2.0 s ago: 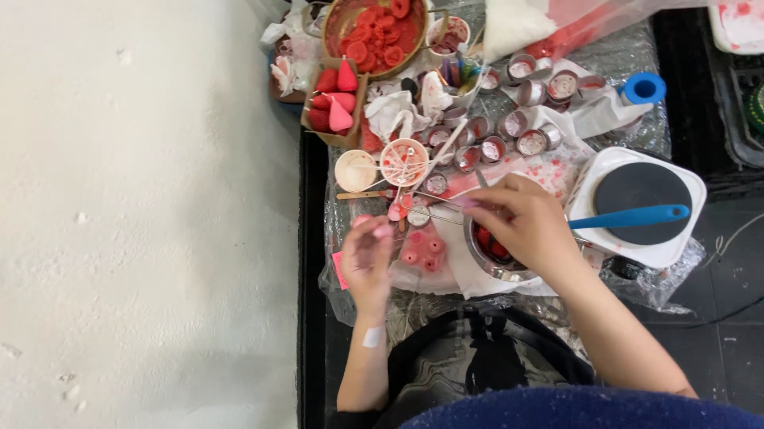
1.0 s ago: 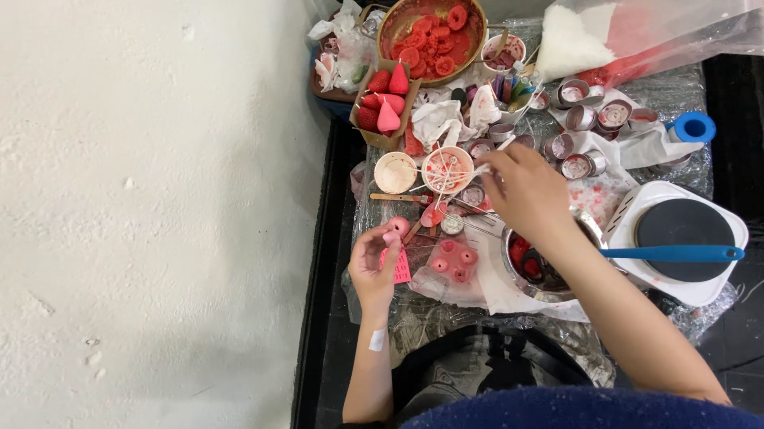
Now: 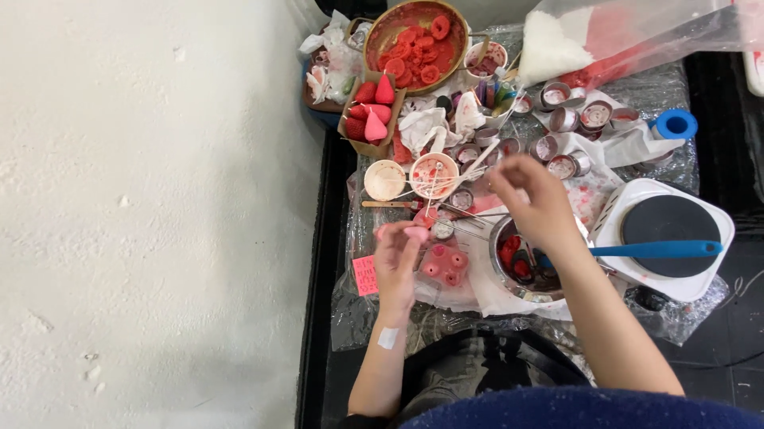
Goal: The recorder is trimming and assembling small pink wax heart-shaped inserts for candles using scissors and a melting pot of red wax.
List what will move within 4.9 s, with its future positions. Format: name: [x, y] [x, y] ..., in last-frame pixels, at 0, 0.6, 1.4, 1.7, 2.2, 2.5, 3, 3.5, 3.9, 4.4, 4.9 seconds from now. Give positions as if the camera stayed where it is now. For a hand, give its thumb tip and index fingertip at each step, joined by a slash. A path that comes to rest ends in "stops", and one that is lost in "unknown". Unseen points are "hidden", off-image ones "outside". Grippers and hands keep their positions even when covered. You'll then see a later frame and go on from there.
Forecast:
small pink wax cone: [417, 234] [490, 240] [512, 246] [514, 247] [515, 248] [516, 247] [513, 245] [512, 247] [506, 249] [499, 249] [445, 230]
white candle wick: [475, 176] [521, 246] hidden hidden [544, 257] [544, 256] [538, 254] [532, 253] [521, 256] [519, 254] [525, 244]
left hand: [417, 238]/[415, 226] [485, 242]/[486, 229] [513, 256]/[506, 237] [515, 258]/[510, 240] [516, 257]/[511, 239] [517, 258]/[512, 240] [513, 256]/[507, 238] [514, 258]/[505, 238] [513, 262]/[512, 238] [504, 257]/[503, 238] [433, 229]/[444, 211]
right hand: [493, 181]/[493, 178] [527, 256]/[531, 244] [530, 255]/[544, 235] [531, 256]/[543, 243] [532, 257]/[533, 249] [531, 256]/[534, 250] [533, 258]/[536, 249] [529, 257]/[532, 250] [529, 258]/[530, 251] [530, 259]/[530, 252] [549, 254]/[553, 249]

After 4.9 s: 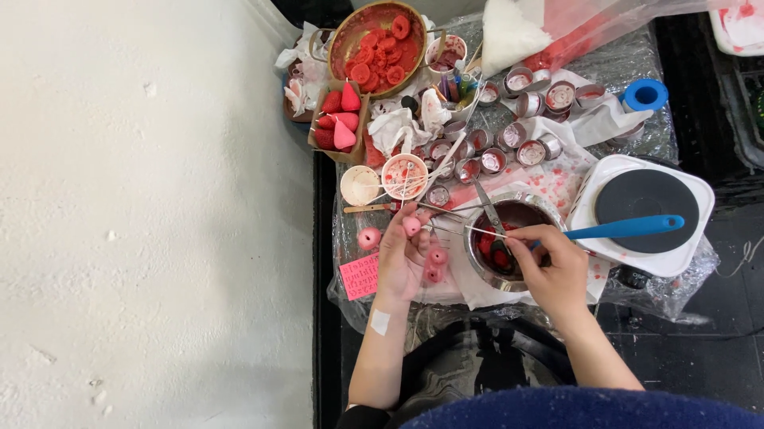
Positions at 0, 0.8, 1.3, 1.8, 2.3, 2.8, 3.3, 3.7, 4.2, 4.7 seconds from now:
small pink wax cone: [411, 225] [354, 188] [328, 127] [325, 141] stops
small pink wax cone: [438, 256] [438, 256] [438, 256] [438, 256] [438, 256] [438, 256] [436, 253] [433, 250] [431, 246] [481, 242]
pink silicone multi-cavity mold: [434, 265] [434, 265] [434, 265] [434, 265] [434, 265] [434, 265] [434, 265] [419, 252] [420, 255] [472, 256]
white candle wick: [487, 232] [477, 232] [470, 239] [472, 234] [485, 220] [447, 237] [432, 220] [438, 219] [438, 219] hidden
left hand: [399, 226]/[411, 207] [360, 188]/[348, 179] [334, 127]/[319, 106] [323, 156]/[303, 136] [410, 263]/[405, 244] [416, 267]/[406, 246] [385, 253]/[382, 247] [396, 264]/[398, 253] [405, 256]/[408, 241] [465, 252]/[464, 239]
right hand: [511, 239]/[515, 234] [501, 243]/[503, 236] [492, 247]/[495, 238] [496, 243]/[496, 234] [507, 233]/[505, 224] [465, 243]/[469, 236] [424, 251]/[426, 229] [418, 270]/[414, 234] [417, 284]/[424, 230] [499, 248]/[497, 255]

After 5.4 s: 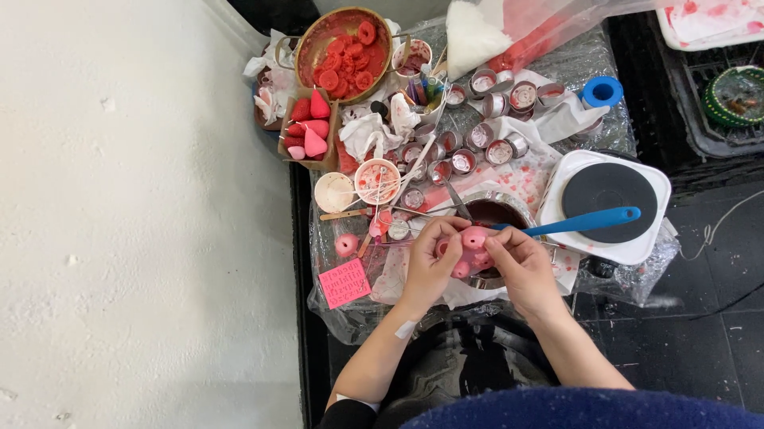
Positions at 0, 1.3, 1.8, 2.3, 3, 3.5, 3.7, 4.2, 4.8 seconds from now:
small pink wax cone: [473, 238] [469, 240] [468, 247] [468, 251] [460, 257] [404, 246] [384, 246] [371, 247] [428, 235]
pink silicone multi-cavity mold: [466, 253] [469, 257] [468, 263] [468, 265] [468, 268] [438, 257] [414, 259] [384, 263] [393, 249]
left hand: [460, 236]/[458, 244] [456, 244]/[467, 227] [478, 258]/[469, 239] [476, 263]/[469, 238] [467, 262]/[462, 245] [407, 255]/[400, 226] [383, 254]/[379, 228] [379, 257]/[365, 235] [433, 243]/[430, 225]
right hand: [491, 241]/[489, 247] [486, 239]/[487, 244] [482, 242]/[484, 247] [484, 241]/[497, 227] [475, 252]/[481, 256] [458, 245]/[464, 247] [428, 256]/[433, 250] [394, 263]/[392, 244] [501, 235]/[499, 224]

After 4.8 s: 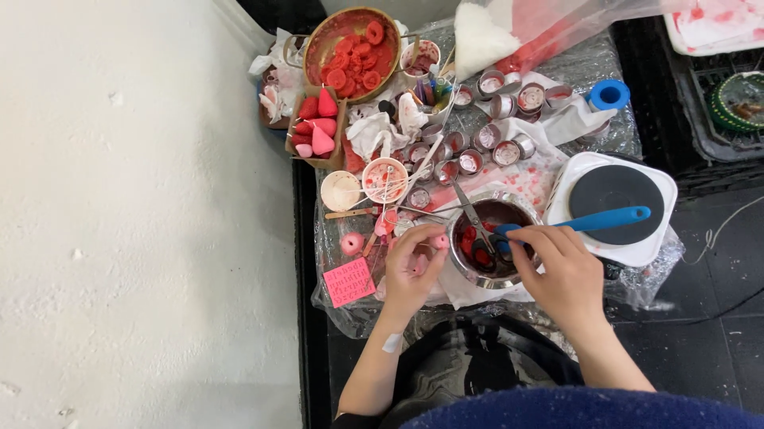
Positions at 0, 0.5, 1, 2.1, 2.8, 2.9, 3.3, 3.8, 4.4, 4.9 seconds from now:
small pink wax cone: [439, 241] [451, 244] [456, 242] [473, 235] stops
black-handled scissors: [479, 228] [482, 223] [515, 232] [523, 266] [530, 264] [529, 266] [525, 270] stops
left hand: [445, 250]/[443, 231] [453, 257]/[451, 233] [457, 252]/[456, 229] [471, 247]/[473, 221] [473, 245]/[477, 221] [470, 243]/[476, 221] [477, 246]/[473, 222] [476, 245]/[471, 225] [475, 243]/[473, 223] [477, 246]/[465, 215]
right hand: [515, 243]/[514, 232] [484, 256]/[502, 221] [510, 259]/[526, 232] [536, 296]/[527, 258] [538, 297]/[536, 258] [537, 299]/[535, 259] [535, 302]/[531, 265] [541, 302]/[532, 265] stops

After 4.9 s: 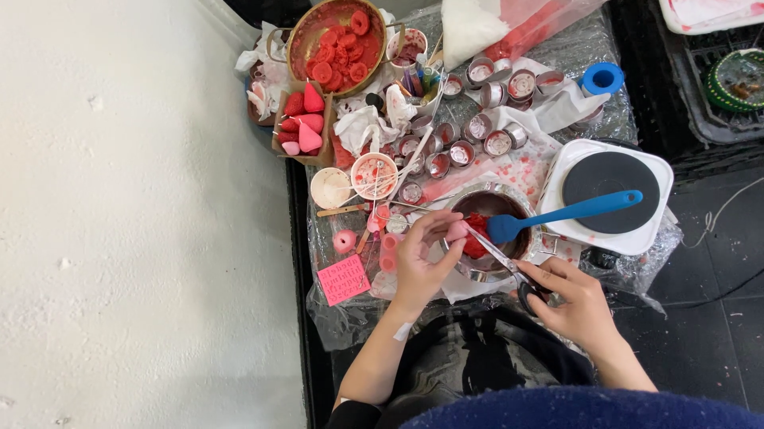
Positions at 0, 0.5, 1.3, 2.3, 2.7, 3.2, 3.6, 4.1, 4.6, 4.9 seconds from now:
left hand: [462, 242]/[450, 212] [462, 242]/[458, 222] [464, 243]/[459, 224] [447, 229]/[463, 224] [453, 235]/[466, 225] [456, 236]/[467, 225] [458, 237]/[464, 222] [464, 239]/[465, 220] stops

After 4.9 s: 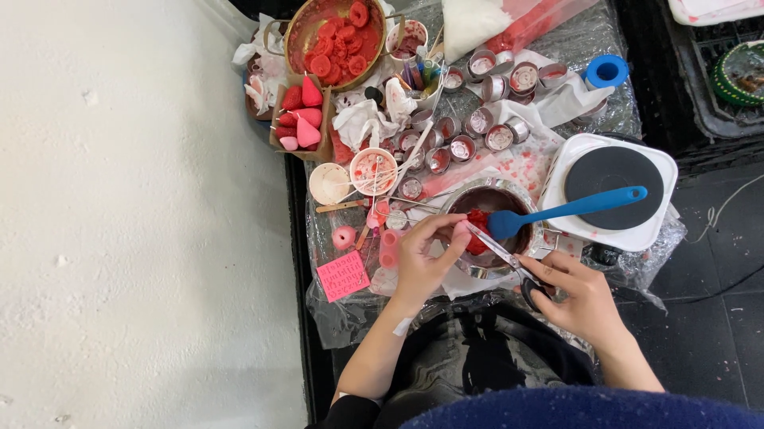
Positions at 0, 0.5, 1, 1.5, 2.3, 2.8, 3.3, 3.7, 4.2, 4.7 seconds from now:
black-handled scissors: [512, 261] [516, 257] [517, 256] [519, 256] [530, 257] [536, 254] [516, 262] [512, 264] stops
left hand: [466, 235]/[463, 217] [463, 237]/[459, 212] [457, 236]/[460, 220] [479, 230]/[474, 227] [476, 218]/[463, 220] [455, 231]/[461, 200] [458, 234]/[461, 208] [469, 243]/[461, 216] stops
right hand: [531, 291]/[520, 255] [535, 289]/[528, 251] [529, 287]/[528, 251] [541, 288]/[533, 251] [551, 290]/[545, 255] [552, 287]/[551, 250] [527, 296]/[526, 256] [521, 296]/[517, 258] stops

